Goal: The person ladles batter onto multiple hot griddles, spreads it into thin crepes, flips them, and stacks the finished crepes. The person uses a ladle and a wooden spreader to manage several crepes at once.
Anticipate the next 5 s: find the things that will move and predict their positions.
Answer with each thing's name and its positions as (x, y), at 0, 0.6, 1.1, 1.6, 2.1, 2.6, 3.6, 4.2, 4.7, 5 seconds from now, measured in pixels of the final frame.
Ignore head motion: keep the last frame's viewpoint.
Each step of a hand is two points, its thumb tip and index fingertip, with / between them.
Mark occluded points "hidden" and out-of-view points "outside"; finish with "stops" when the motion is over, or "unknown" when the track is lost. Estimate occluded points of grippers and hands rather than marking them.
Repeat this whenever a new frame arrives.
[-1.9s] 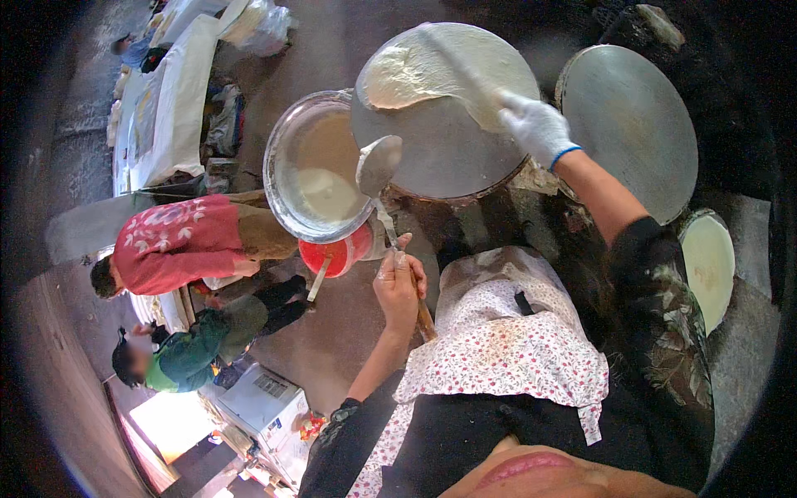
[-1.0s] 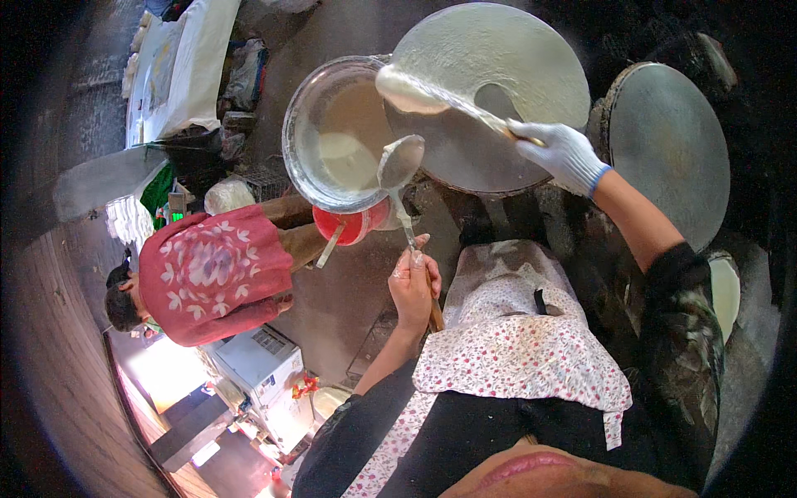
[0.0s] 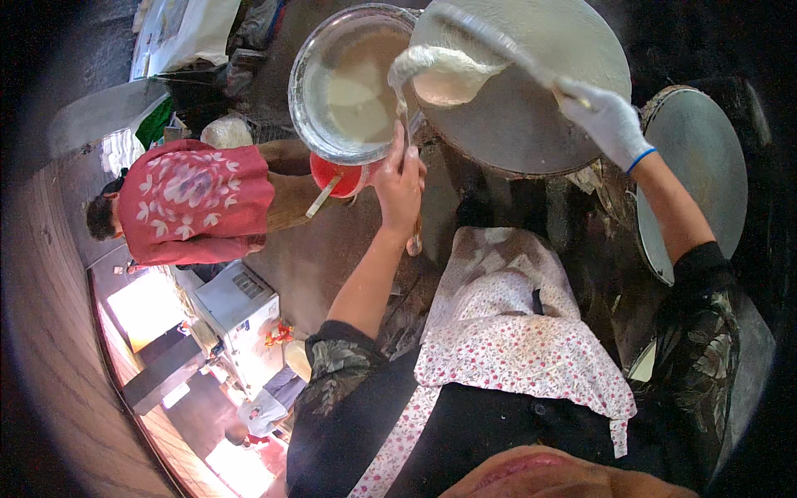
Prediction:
metal ladle with wooden handle: (403, 124) (258, 162) (261, 157) (291, 159) (315, 158) (326, 168) (352, 170) (342, 190) (389, 97) (418, 129)
long flat spreader with wooden handle: (517, 55) (522, 90) (485, 109) (488, 104) (458, 112) (517, 142) (501, 117) (576, 162) (529, 144) (531, 149)
left hand: (414, 153)/(400, 125) (281, 193)/(284, 146) (268, 183)/(286, 165) (293, 188)/(310, 184) (315, 190)/(331, 192) (329, 200)/(345, 200) (353, 212)/(367, 214) (343, 225)/(356, 226) (380, 115)/(410, 100) (415, 129)/(426, 137)
right hand: (572, 107)/(566, 86) (520, 196)/(537, 154) (462, 170)/(483, 141) (452, 169)/(477, 143) (451, 195)/(465, 168) (508, 195)/(522, 172) (503, 178)/(519, 160) (540, 205)/(558, 189) (527, 204)/(540, 187) (536, 207)/(550, 189)

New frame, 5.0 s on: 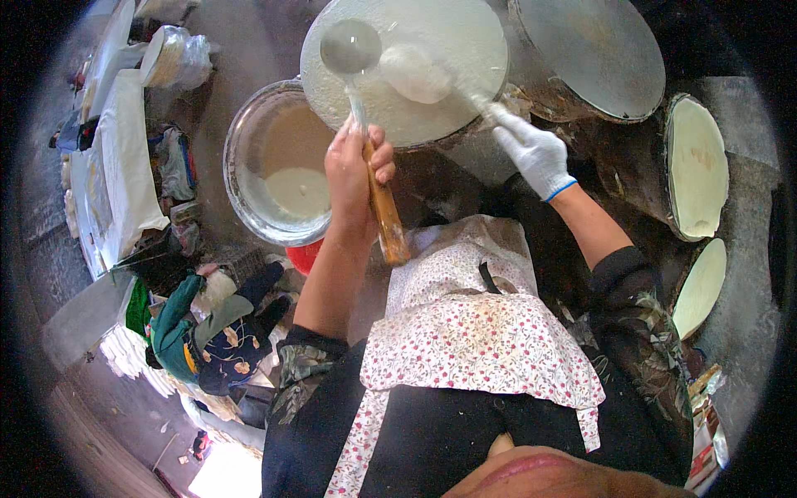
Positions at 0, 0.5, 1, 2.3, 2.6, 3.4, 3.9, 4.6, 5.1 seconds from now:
metal ladle with wooden handle: (360, 122) (363, 164) (346, 183) (576, 77) (566, 32) (462, 25) (457, 29) (461, 56) (477, 75)
long flat spreader with wooden handle: (461, 90) (438, 73) (514, 104) (615, 130) (595, 120) (593, 87) (580, 46) (561, 25) (598, 43)
left hand: (358, 124)/(371, 125) (353, 169)/(386, 138) (331, 191)/(359, 164) (565, 93)/(578, 72) (544, 47)/(559, 30) (453, 61)/(458, 29) (444, 71)/(449, 36) (458, 94)/(451, 58) (483, 114)/(466, 74)
right hand: (502, 130)/(501, 109) (493, 130)/(487, 108) (512, 163)/(518, 141) (587, 184)/(599, 174) (557, 162)/(579, 157) (576, 113)/(586, 109) (574, 93)/(580, 85) (572, 84)/(578, 68) (587, 83)/(587, 68)

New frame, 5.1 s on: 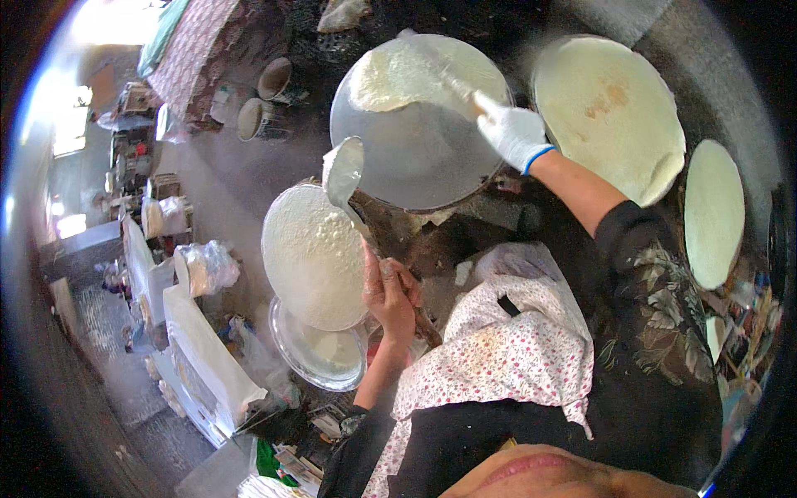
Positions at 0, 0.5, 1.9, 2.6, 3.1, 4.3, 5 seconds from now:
metal ladle with wooden handle: (366, 234) (378, 245) (341, 224) (384, 238) (232, 295) (316, 293) (360, 305)
long flat spreader with wooden handle: (448, 77) (395, 115) (375, 114) (435, 157) (337, 184) (441, 173) (478, 164)
left hand: (387, 262)/(361, 237) (399, 269)/(372, 250) (363, 245)/(337, 224) (401, 268)/(381, 243) (274, 324)/(235, 295) (328, 325)/(313, 293) (383, 327)/(373, 296)
right hand: (469, 127)/(461, 109) (456, 138)/(439, 119) (439, 125)/(424, 116) (515, 163)/(494, 149) (376, 224)/(361, 193) (444, 234)/(449, 207) (491, 217)/(490, 192)

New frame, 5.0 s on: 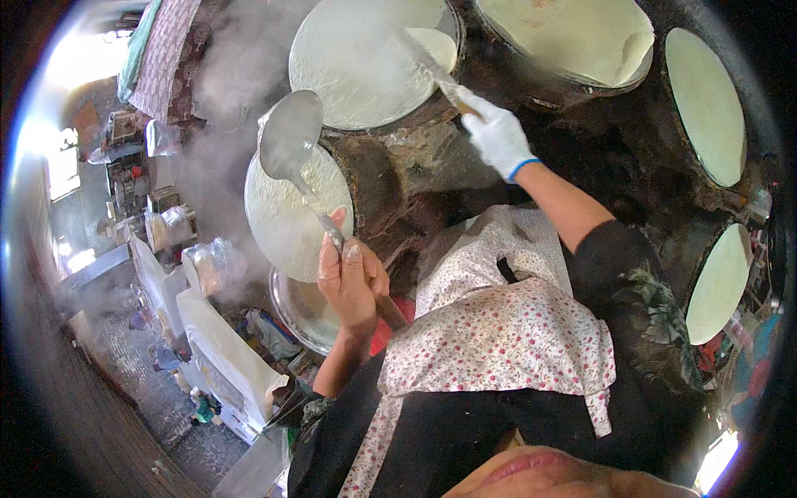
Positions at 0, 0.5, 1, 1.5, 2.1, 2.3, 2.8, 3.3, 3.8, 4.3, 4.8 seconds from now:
metal ladle with wooden handle: (324, 222) (325, 204) (334, 176) (349, 189) (345, 215) (345, 219) (341, 244) (315, 110) (361, 143) (306, 150) (333, 177)
long flat spreader with wooden handle: (436, 72) (414, 93) (417, 53) (418, 66) (432, 66) (453, 43) (400, 56) (434, 79) (397, 102) (409, 103) (443, 104)
left hand: (351, 243)/(339, 212) (356, 231)/(344, 197) (364, 206)/(353, 174) (373, 217)/(364, 187) (367, 242)/(357, 214) (365, 245)/(356, 217) (364, 267)/(353, 241) (307, 114)/(316, 95) (355, 141)/(354, 144) (300, 166)/(310, 136) (321, 188)/(344, 162)
right hand: (462, 122)/(457, 99) (467, 134)/(457, 111) (458, 109)/(455, 84) (448, 90)/(445, 75) (462, 95)/(461, 75) (455, 84)/(453, 64) (458, 84)/(452, 68) (478, 108)/(475, 86) (443, 129)/(440, 114) (450, 138)/(447, 115) (469, 163)/(473, 143)

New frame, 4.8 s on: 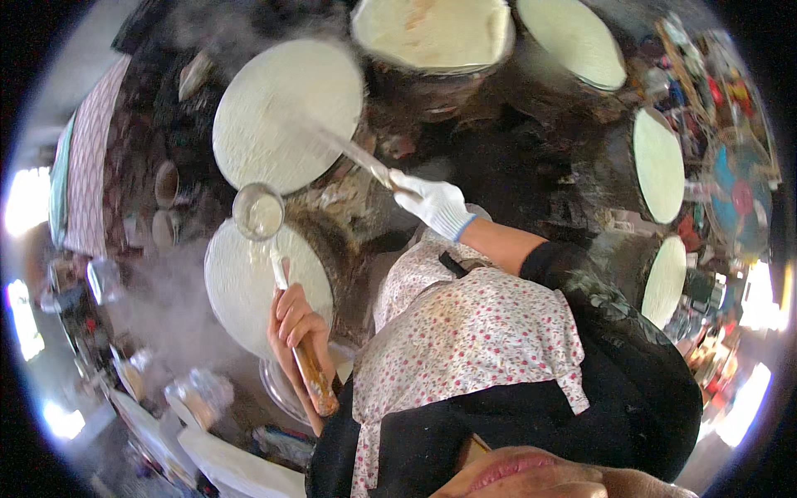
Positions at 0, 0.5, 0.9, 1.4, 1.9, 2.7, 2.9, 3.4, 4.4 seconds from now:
metal ladle with wooden handle: (280, 276) (344, 200) (403, 167) (361, 175) (401, 156) (454, 138) (459, 142) (449, 149) (448, 113)
long flat spreader with wooden handle: (351, 152) (401, 96) (373, 15) outside (613, 26) (547, 23) (566, 22) hidden hidden
thin round crepe with browned spot: (431, 25) (431, 25) (446, 2) outside (553, 21) (553, 27) (548, 21) (581, 4) (662, 156)
thin round pale crepe: (573, 37) (573, 37) (573, 37) (573, 37) (560, 41) (545, 46) (541, 48) (575, 7) (651, 156)
left hand: (274, 292)/(283, 257) (333, 229)/(348, 189) (397, 203)/(412, 172) (351, 198)/(373, 163) (394, 173)/(415, 140) (446, 157)/(461, 132) (451, 160)/(462, 134) (440, 168)/(453, 141) (428, 125)/(460, 114)
right hand: (400, 199)/(395, 177) (448, 153)/(435, 145) (431, 65)/(415, 49) outside (606, 38)/(608, 36) (557, 68)/(550, 45) (565, 59)/(564, 50) (597, 10)/(604, 15) (707, 191)/(706, 183)

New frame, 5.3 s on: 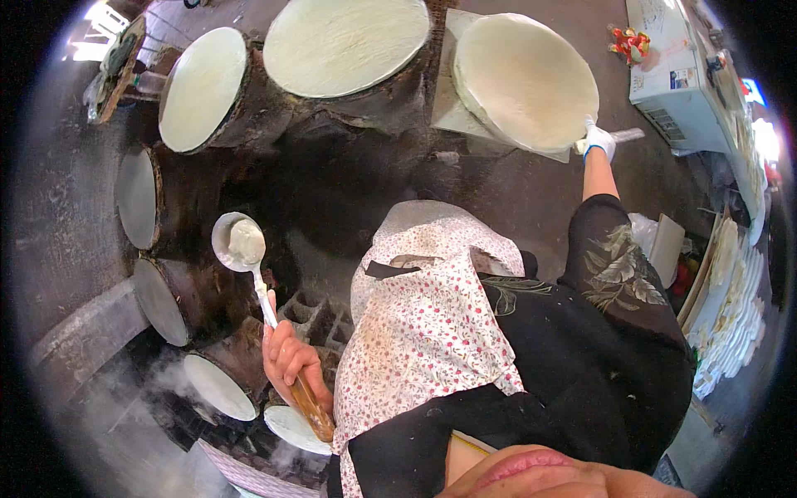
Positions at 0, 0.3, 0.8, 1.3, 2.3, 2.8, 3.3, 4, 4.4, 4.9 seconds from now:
metal ladle with wooden handle: (267, 305) (290, 312) (306, 329) (326, 367) (432, 369) (457, 357) (442, 355) (433, 495) (436, 463) (400, 481)
long flat spreader with wooden handle: (616, 137) (573, 79) (232, 125) (250, 13) (387, 392) (410, 376) (424, 379) (411, 484) (387, 480) (319, 449)
thin round pale crepe: (526, 82) (593, 95) (593, 95) (593, 95) hidden hidden hidden hidden hidden hidden
left hand: (263, 330)/(270, 291) (292, 337)/(295, 302) (313, 351)/(305, 320) (342, 390)/(329, 361) (434, 373)/(430, 369) (462, 360)/(455, 353) (439, 353)/(446, 357) (437, 497)/(425, 497) (441, 464)/(450, 468) (402, 481)/(401, 478)
right hand: (583, 116)/(588, 131) (543, 120)/(544, 98) (272, 132)/(265, 122) (278, 13)/(276, 9) (383, 382)/(381, 374) (396, 373)/(401, 365) (420, 377)/(422, 367) (424, 460)/(408, 464) (404, 456)/(388, 463) (353, 427)/(332, 424)

